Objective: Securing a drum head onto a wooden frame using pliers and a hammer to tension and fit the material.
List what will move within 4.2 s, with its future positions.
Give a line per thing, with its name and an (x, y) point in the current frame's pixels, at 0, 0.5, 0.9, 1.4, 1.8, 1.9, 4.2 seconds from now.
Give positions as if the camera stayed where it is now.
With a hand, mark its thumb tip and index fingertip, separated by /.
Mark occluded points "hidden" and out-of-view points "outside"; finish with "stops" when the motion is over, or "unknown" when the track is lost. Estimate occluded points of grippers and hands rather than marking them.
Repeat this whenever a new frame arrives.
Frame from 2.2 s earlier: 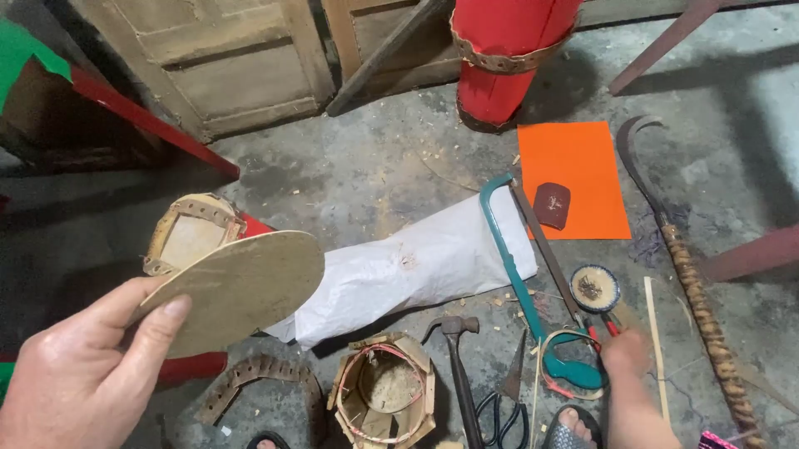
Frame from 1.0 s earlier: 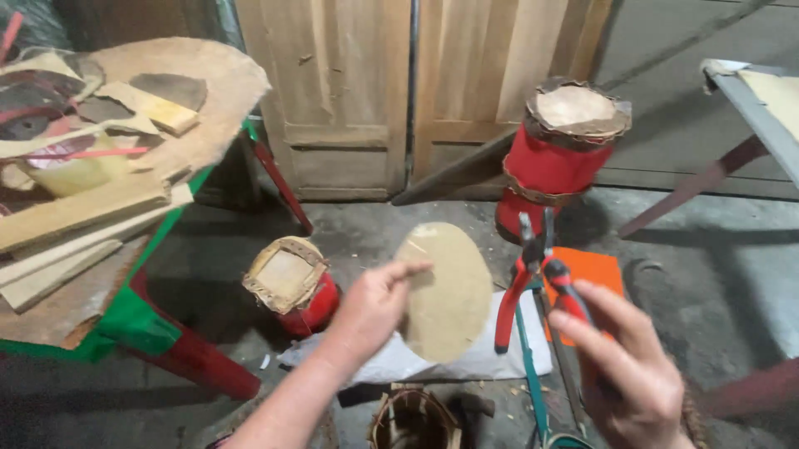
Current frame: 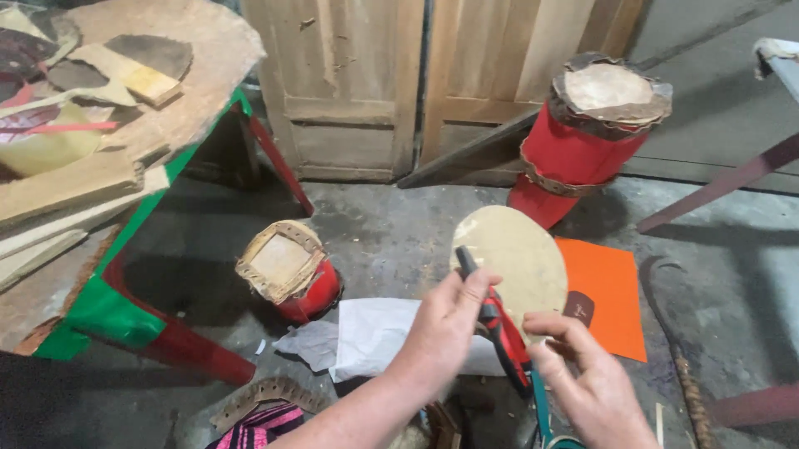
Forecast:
round tan hide drum head: (509, 268) (509, 285) (496, 283) (474, 272) (461, 259) (465, 241) (570, 346)
red and black pliers: (496, 322) (528, 311) (640, 334) (642, 329) (586, 339) (557, 350) hidden
left hand: (485, 271)/(500, 285) (491, 289)/(499, 290) (452, 286)/(415, 218) (419, 246)/(436, 237) (435, 267)/(436, 239) (429, 251)/(423, 251) (496, 319)/(502, 299)
right hand: (537, 347)/(527, 329) (555, 353)/(540, 357) (677, 393)/(648, 411) (685, 384)/(651, 389) (620, 375)/(567, 339) (574, 382)/(539, 354) unknown

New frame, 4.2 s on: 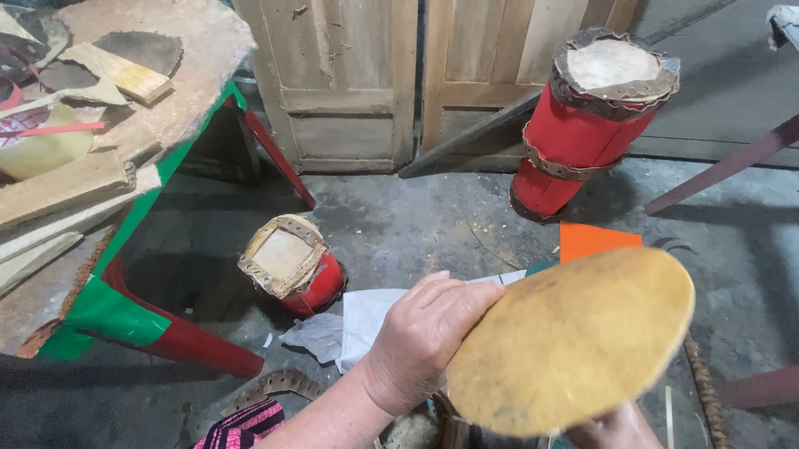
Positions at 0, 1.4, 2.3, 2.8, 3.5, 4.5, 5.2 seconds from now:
round tan hide drum head: (571, 340) (564, 313) (557, 300) (556, 301) (554, 291) (552, 287) (548, 288)
red and black pliers: hidden (544, 423) (533, 407) (527, 410) (517, 400) (520, 377) (516, 381)
left hand: (493, 313)/(500, 292) (477, 283)/(495, 273) (470, 294)/(492, 274) (468, 292)/(491, 272) (469, 291)/(488, 272) (466, 288)/(488, 271) (461, 287)/(481, 269)

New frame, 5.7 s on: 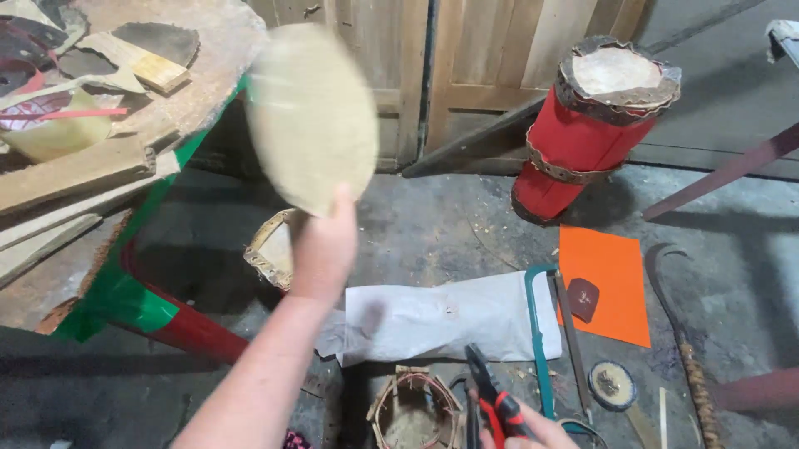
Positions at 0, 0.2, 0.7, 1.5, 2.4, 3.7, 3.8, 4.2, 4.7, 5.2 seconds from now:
round tan hide drum head: (312, 118) (294, 142) (318, 174) (268, 193) (353, 285) (428, 429) (424, 433) (424, 421) stops
red and black pliers: (492, 399) (522, 384) (543, 401) (610, 430) (524, 421) stops
left hand: (344, 187)/(347, 189) (347, 189)/(352, 170) (360, 225)/(351, 196) (311, 264)/(305, 244) (337, 366)/(353, 317) (323, 344)/(338, 324) (327, 354)/(344, 332) (322, 365)/(344, 369) (327, 381)/(339, 400) (388, 431)/(395, 380)
right hand: (501, 428)/(483, 386) (533, 406)/(503, 380) (547, 384)/(539, 386) (608, 413)/(610, 409) (482, 336)/(475, 322) outside outside outside stops

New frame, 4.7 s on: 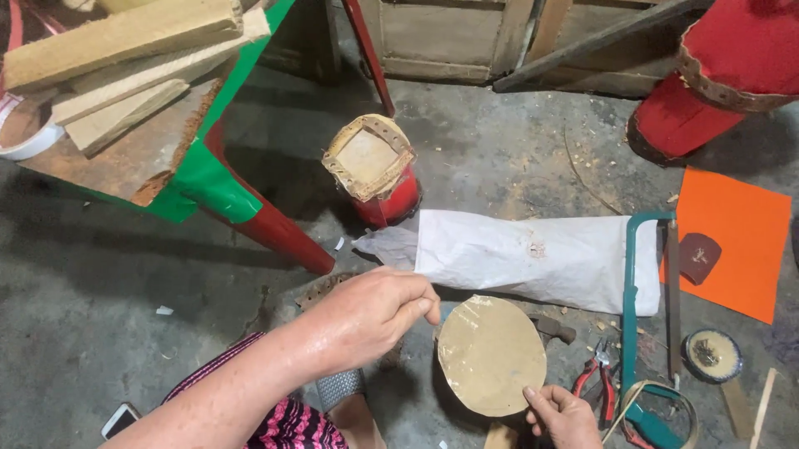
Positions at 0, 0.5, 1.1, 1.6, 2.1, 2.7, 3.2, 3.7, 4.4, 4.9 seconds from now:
round tan hide drum head: (492, 355) (492, 355) (490, 352) (485, 349) (477, 349) (479, 341) (478, 345) (489, 345) (495, 349) (496, 355)
left hand: (423, 301)/(432, 322) (470, 360)/(480, 311) (518, 400)/(512, 333) (511, 399)/(506, 330) (504, 403)/(495, 335) (519, 398)/(498, 330) (508, 403)/(496, 332) (511, 397)/(506, 331) (519, 398)/(515, 331) (523, 401)/(517, 338)
right hand: (526, 389)/(531, 408) (522, 387)/(526, 405) (519, 384)/(539, 410) (569, 344)/(565, 370) (716, 383)/(710, 386) (691, 354)/(697, 353) (725, 355)/(721, 356) (738, 347)/(732, 338) (517, 293)/(514, 291) (521, 304)/(512, 301)

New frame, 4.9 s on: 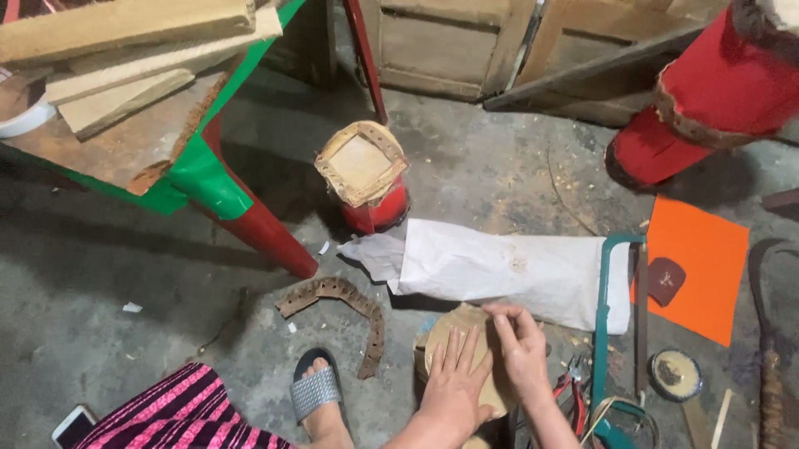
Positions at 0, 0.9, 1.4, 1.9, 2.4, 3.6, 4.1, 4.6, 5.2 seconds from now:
left hand: (495, 408)/(493, 346) (497, 411)/(492, 353) (497, 407)/(490, 349) (498, 411)/(491, 350) (499, 411)/(491, 352) (452, 322)/(456, 315) (458, 309)/(459, 311) stops
right hand: (498, 313)/(490, 309) (497, 318)/(492, 317) (479, 310)/(470, 308) (476, 303)/(475, 303) (475, 302)/(476, 304) (465, 302)/(475, 309) (467, 304)/(470, 305) stops

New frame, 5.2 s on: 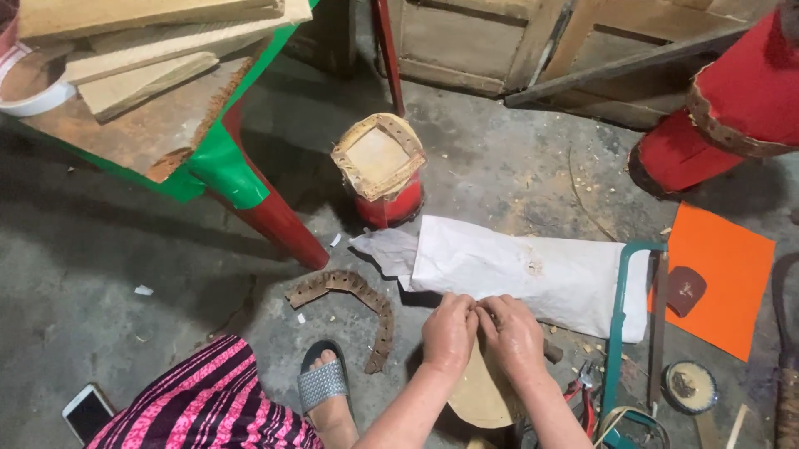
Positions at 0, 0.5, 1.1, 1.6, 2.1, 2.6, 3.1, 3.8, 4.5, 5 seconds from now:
claw hammer: (552, 353) (552, 353) (559, 362) (414, 378) (427, 379) (458, 378) (432, 375) (480, 376) (437, 371) (439, 374)
right hand: (481, 314)/(479, 313) (541, 382)/(546, 389) (556, 371)/(568, 379) (510, 367)/(529, 334) (512, 367)/(533, 331) (509, 362)/(530, 340) (504, 365)/(525, 340) (504, 364)/(522, 340) (507, 367)/(526, 338) (506, 371)/(527, 336)

